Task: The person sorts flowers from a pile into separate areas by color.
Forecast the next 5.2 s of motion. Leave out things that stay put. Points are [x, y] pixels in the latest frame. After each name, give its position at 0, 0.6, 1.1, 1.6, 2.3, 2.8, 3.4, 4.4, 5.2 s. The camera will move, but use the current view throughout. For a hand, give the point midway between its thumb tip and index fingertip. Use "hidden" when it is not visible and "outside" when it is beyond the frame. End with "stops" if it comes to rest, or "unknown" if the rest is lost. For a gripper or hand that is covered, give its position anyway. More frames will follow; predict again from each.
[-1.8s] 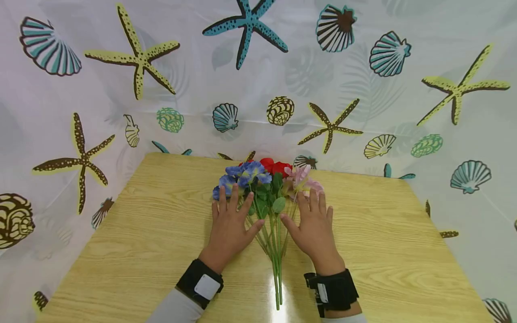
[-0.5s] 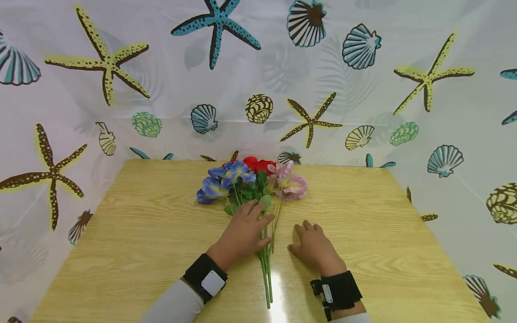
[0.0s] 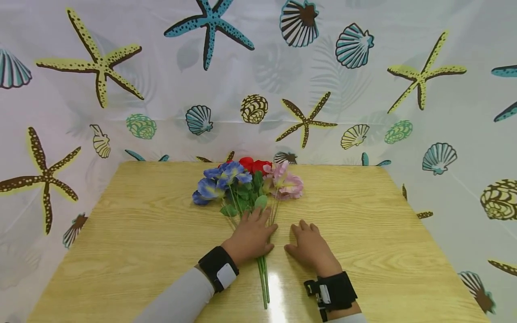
pile of mixed artificial flowers: [248, 191] [231, 190] [203, 192] [172, 191] [154, 191] stops
pink flower: hidden hidden hidden hidden hidden hidden [182, 178] [195, 172] [234, 175]
left hand: [277, 231] [254, 232] [228, 231] [197, 231] [180, 229] [183, 224] [181, 218] [194, 214] [236, 225]

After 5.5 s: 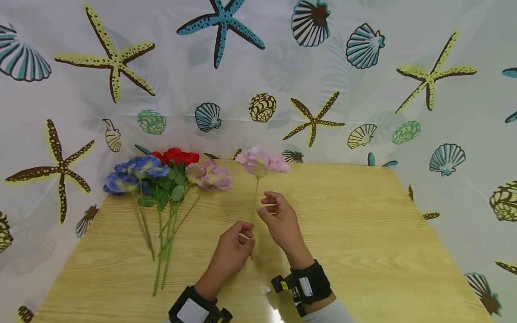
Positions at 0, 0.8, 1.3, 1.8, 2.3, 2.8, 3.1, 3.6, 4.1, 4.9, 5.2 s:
pink flower: [258, 178] [268, 186] [282, 186] [324, 196] [370, 195] [392, 195] [394, 203] stops
left hand: [256, 229] [261, 238] [262, 236] [238, 233] [206, 227] [186, 229] [180, 233] [183, 231] [175, 234] [176, 233] [176, 230]
right hand: [263, 198] [265, 202] [279, 202] [322, 209] [368, 207] [394, 208] [397, 215] [394, 215] [390, 209] [380, 212] [375, 212]

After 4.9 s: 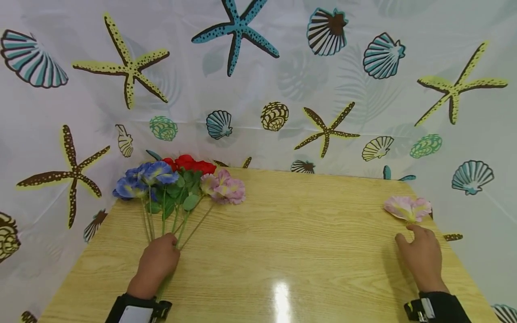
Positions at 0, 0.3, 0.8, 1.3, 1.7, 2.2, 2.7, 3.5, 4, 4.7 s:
red rose: [192, 199] [186, 193] [191, 190] [200, 182] [227, 184] [252, 192] [261, 196] [277, 190] [297, 186] [300, 186]
left hand: [182, 242] [183, 239] [194, 236] [209, 229] [230, 233] [251, 245] [261, 250] [272, 242] [285, 237] [283, 235]
right hand: [398, 228] [393, 228] [372, 223] [344, 209] [325, 204] [289, 209] [265, 217] [273, 210] [289, 205] [295, 204]

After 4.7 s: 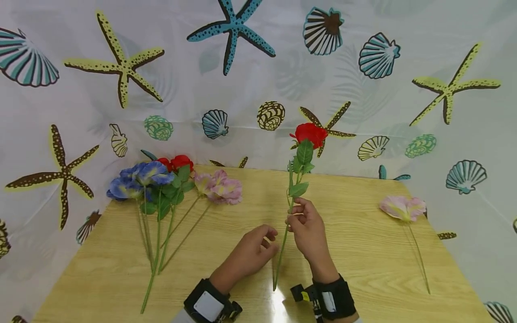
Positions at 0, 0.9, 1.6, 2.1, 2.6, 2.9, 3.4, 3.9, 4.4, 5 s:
red rose: [296, 186] [343, 196] [358, 211] stops
blue flower: [150, 184] [150, 184] [150, 184] [150, 184] [151, 182] [150, 176] [170, 164] [191, 161] [223, 168] [269, 186]
left hand: [279, 235] [215, 211] [171, 219] [156, 229] [156, 229] [153, 220] [178, 204] [201, 202] [226, 210] [260, 233]
right hand: [291, 204] [344, 212] [362, 225] [360, 227] [359, 220] [356, 218] [352, 215] [339, 215] [312, 211] [273, 213]

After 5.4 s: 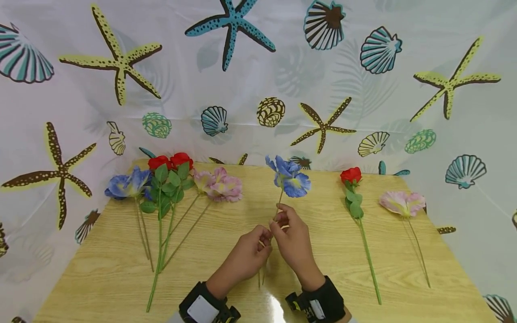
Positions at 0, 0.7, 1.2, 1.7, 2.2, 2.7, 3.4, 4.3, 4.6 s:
blue flower: [284, 190] [285, 194] [292, 193] [311, 193] [312, 195] stops
pink flower: [218, 194] [218, 194] [218, 194] [218, 194] [218, 194] [219, 195] [223, 193] [242, 183] [251, 180]
left hand: [272, 240] [273, 242] [268, 230] [232, 219] [206, 223] [205, 231] [214, 225] [232, 225] [242, 228]
right hand: [274, 210] [276, 211] [287, 209] [309, 206] [314, 206] [320, 202] [323, 203] [294, 201] [278, 207]

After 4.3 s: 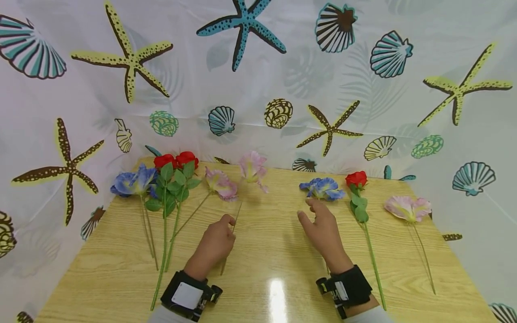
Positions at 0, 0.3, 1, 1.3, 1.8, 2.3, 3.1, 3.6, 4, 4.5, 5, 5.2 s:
pink flower: [248, 184] [258, 181] [274, 185] [276, 187] [276, 189] [281, 190] [297, 184] [339, 184] [385, 190] [417, 199] [411, 210] [407, 212]
pink flower: [214, 190] [214, 190] [214, 190] [214, 190] [214, 190] [214, 190] [230, 200] [232, 203] [227, 196] [230, 191] stops
left hand: [238, 226] [247, 229] [263, 238] [266, 239] [269, 242] [257, 228] [204, 223] [202, 229] [203, 227] [211, 222] stops
right hand: [301, 203] [285, 209] [267, 211] [269, 212] [271, 214] [277, 214] [293, 210] [334, 209] [379, 215] [414, 224] [419, 234] [416, 233]

